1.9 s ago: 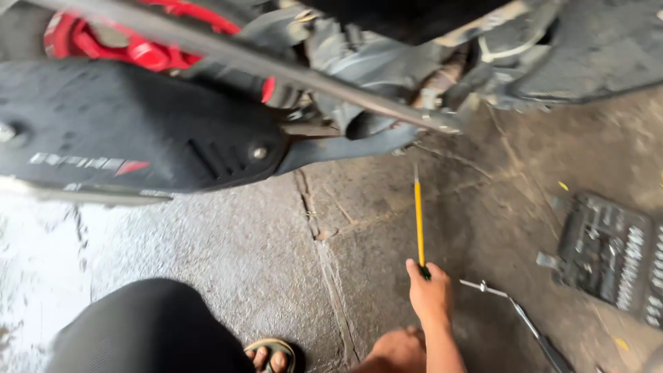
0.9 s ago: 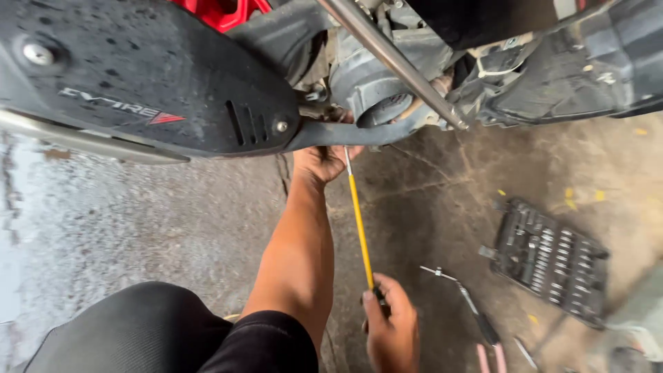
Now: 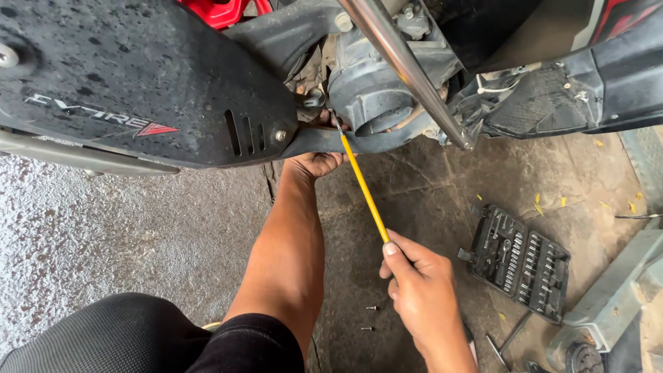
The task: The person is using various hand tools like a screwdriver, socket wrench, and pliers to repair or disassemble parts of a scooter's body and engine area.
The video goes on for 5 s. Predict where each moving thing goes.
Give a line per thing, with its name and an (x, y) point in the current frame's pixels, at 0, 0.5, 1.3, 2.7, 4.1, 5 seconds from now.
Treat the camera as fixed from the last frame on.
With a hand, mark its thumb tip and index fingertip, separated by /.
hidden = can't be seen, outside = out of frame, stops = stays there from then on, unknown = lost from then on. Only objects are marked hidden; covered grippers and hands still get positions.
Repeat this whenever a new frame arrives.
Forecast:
yellow screwdriver with green handle: (370, 200) (374, 199) (360, 196) (365, 193) (360, 188) (389, 350)
left hand: (324, 110)/(332, 121) (324, 110)/(334, 121) (301, 113)/(334, 110) (304, 109)/(337, 109) (303, 110)/(327, 112) (317, 92)/(342, 92)
right hand: (387, 247)/(382, 233) (389, 241)/(384, 231) (387, 238)/(369, 231) (373, 237)/(369, 222) (380, 230)/(362, 221) outside

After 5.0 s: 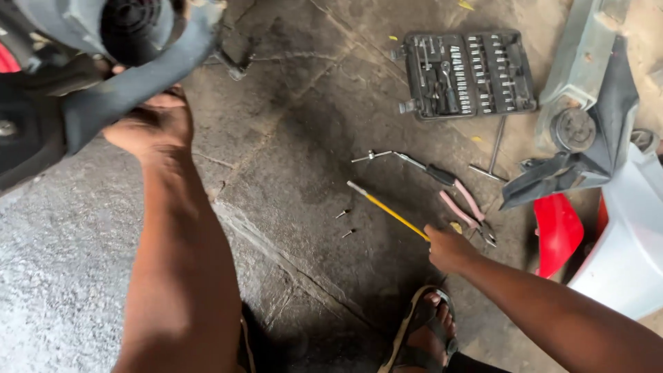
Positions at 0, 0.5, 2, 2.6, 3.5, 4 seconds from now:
black-handled socket driver: (429, 170) (419, 169) (471, 81) hidden hidden (385, 142)
left hand: (88, 83)/(105, 61) (172, 112)/(201, 124) (319, 195)/(266, 157) (321, 192)/(269, 158) (326, 182)/(271, 147) (331, 122)/(325, 127)
right hand: (431, 247)/(430, 238) (406, 173)/(410, 163) (466, 80)/(468, 75) (458, 81)/(462, 76) (461, 89)/(465, 87) (343, 136)/(354, 143)

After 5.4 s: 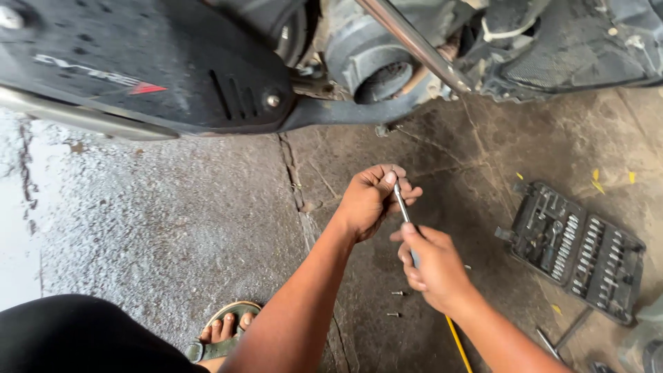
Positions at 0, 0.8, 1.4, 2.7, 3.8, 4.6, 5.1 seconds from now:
black-handled socket driver: (408, 230) (349, 123) (344, 105) (337, 109) (330, 100) (350, 111) (449, 303)
left hand: (391, 170)/(402, 172) (316, 117)/(335, 117) (331, 85)/(337, 92) (324, 80)/(336, 87) (301, 89)/(322, 85) (309, 92)/(329, 95) (447, 269)/(436, 283)
right hand: (407, 223)/(399, 238) (355, 130)/(355, 118) (352, 104)/(346, 103) (350, 107)/(339, 110) (334, 110)/(338, 103) (350, 119)/(351, 113) (434, 300)/(439, 303)

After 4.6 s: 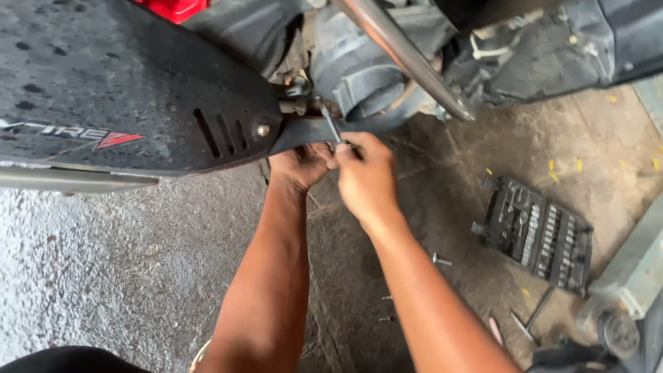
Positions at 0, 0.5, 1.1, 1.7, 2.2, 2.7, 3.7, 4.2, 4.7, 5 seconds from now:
yellow screwdriver with green handle: hidden (428, 361) (428, 361) (428, 361) (428, 361) (428, 361) (428, 361) (428, 361) (428, 361) (468, 352)
black-handled socket driver: (341, 142) (449, 323) (491, 320) (499, 329) stops
left hand: (286, 113)/(309, 116) (443, 287)/(432, 300) (439, 289)/(422, 292) (457, 287)/(450, 290) (367, 266)/(353, 248) (376, 274)/(366, 257) (394, 275)/(388, 251) (380, 277)/(380, 269) (383, 279)/(383, 279) (401, 300)/(399, 281)
right hand: (340, 148)/(339, 139) (433, 320)/(436, 321) (480, 322)/(478, 319) (466, 299)/(466, 297) (506, 283)/(505, 280) (498, 293)/(495, 288) unknown

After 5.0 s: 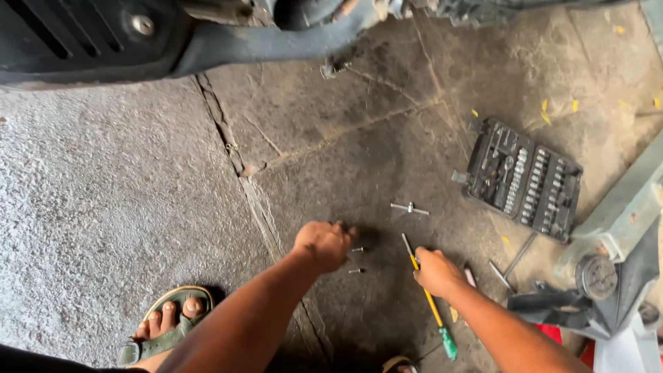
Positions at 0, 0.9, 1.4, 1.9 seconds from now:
yellow screwdriver with green handle: (429, 296) (460, 340) (443, 329) (439, 272)
small sliding T-bar wrench: (410, 208) (469, 245) (524, 266) (524, 266)
left hand: (347, 252)/(347, 232) (326, 254)/(323, 251) (354, 256)/(346, 259) (356, 266)/(348, 262)
right hand: (413, 271)/(420, 261) (450, 250)/(447, 242) (434, 314)/(447, 302) (383, 273)/(391, 267)

